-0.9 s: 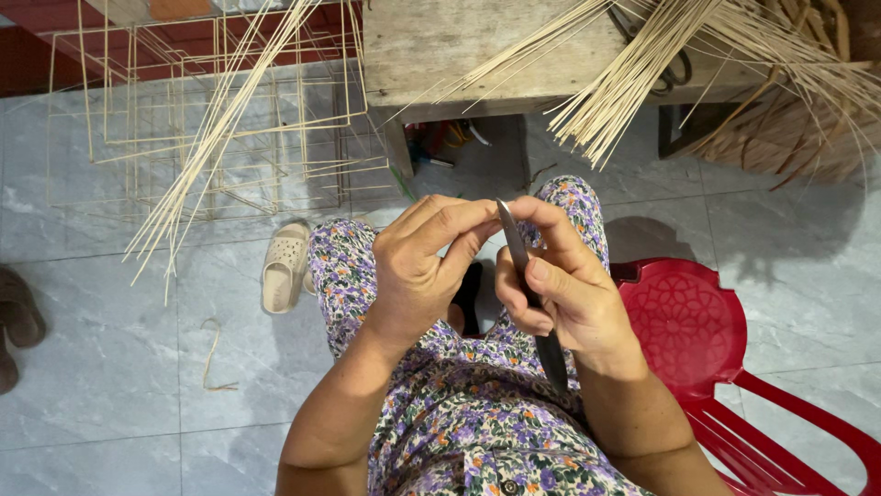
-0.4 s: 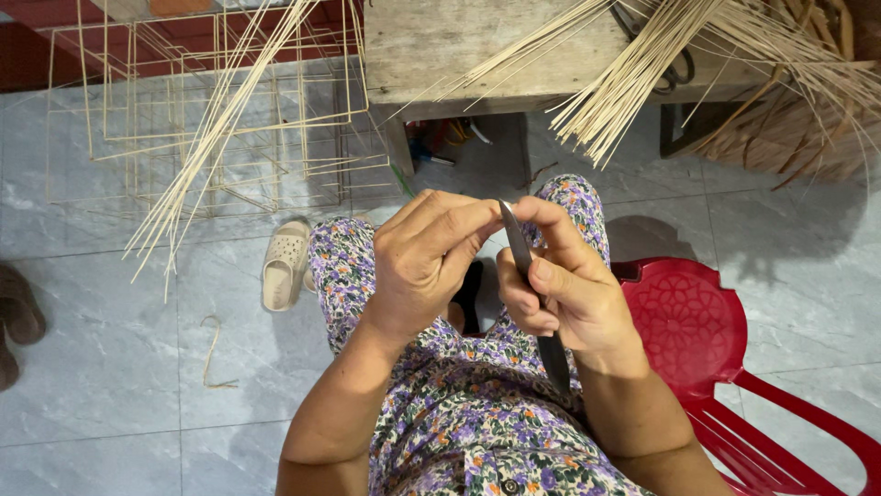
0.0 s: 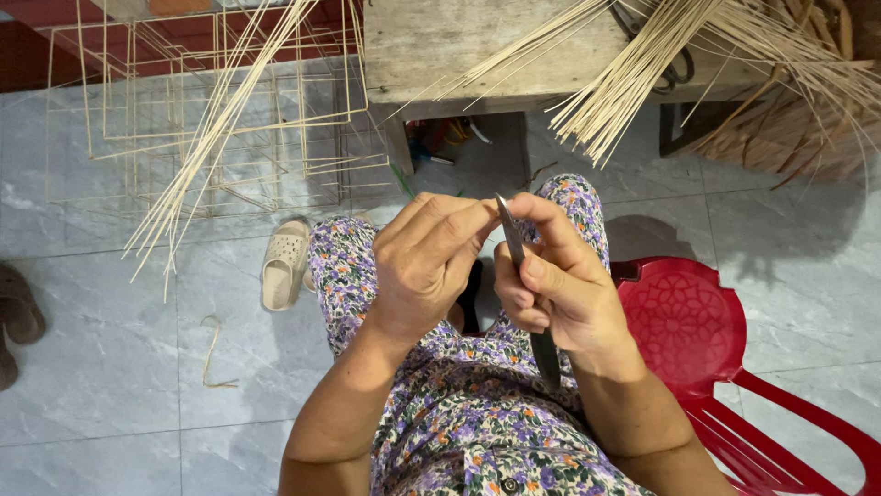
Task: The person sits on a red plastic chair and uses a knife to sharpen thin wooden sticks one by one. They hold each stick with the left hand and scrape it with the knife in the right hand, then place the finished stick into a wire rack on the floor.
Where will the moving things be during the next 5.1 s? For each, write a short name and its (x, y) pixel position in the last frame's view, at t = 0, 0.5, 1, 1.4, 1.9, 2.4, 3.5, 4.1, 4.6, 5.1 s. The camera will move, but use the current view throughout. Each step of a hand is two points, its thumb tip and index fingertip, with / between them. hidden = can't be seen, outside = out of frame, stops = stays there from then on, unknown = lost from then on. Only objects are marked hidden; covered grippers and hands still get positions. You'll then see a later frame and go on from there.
knife with dark blade and red-black handle: (529, 289) (528, 288) (525, 285) (519, 281) (526, 286) (529, 287) (741, 364) (571, 379) (535, 274) (513, 254)
thin wooden stick: hidden hidden hidden hidden hidden hidden hidden (442, 285) (475, 191) (514, 192)
left hand: (488, 223)/(495, 202) (488, 224)/(494, 207) (487, 220)/(487, 214) (483, 217)/(483, 206) (484, 217)/(483, 204) (474, 227)/(479, 211) (395, 345)/(414, 339) outside/(352, 481) (397, 258)/(417, 249) (472, 248)/(463, 241)
right hand: (533, 258)/(511, 206) (531, 257)/(510, 213) (528, 251)/(503, 205) (520, 246)/(502, 201) (526, 246)/(500, 204) (529, 249)/(502, 207) (689, 359)/(666, 333) (462, 494)/(471, 471) (470, 278)/(445, 249) (495, 262)/(504, 203)

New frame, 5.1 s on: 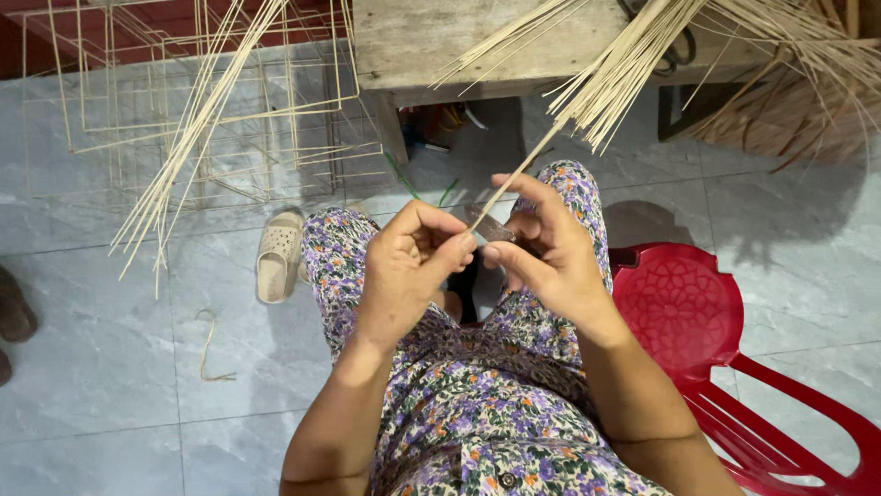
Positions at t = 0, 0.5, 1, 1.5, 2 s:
knife with dark blade and red-black handle: (512, 242) (553, 241) (529, 246) (528, 246) (561, 243)
thin wooden stick: (512, 179) (512, 217) (501, 232) (503, 240) (524, 225)
left hand: (470, 237)/(461, 230) (449, 300)/(438, 294) (485, 239)/(488, 243) (487, 249)/(488, 251) (463, 285)/(468, 292)
right hand: (494, 251)/(502, 191) (537, 216)/(534, 170) (512, 242)/(509, 198) (516, 250)/(513, 204) (548, 217)/(551, 183)

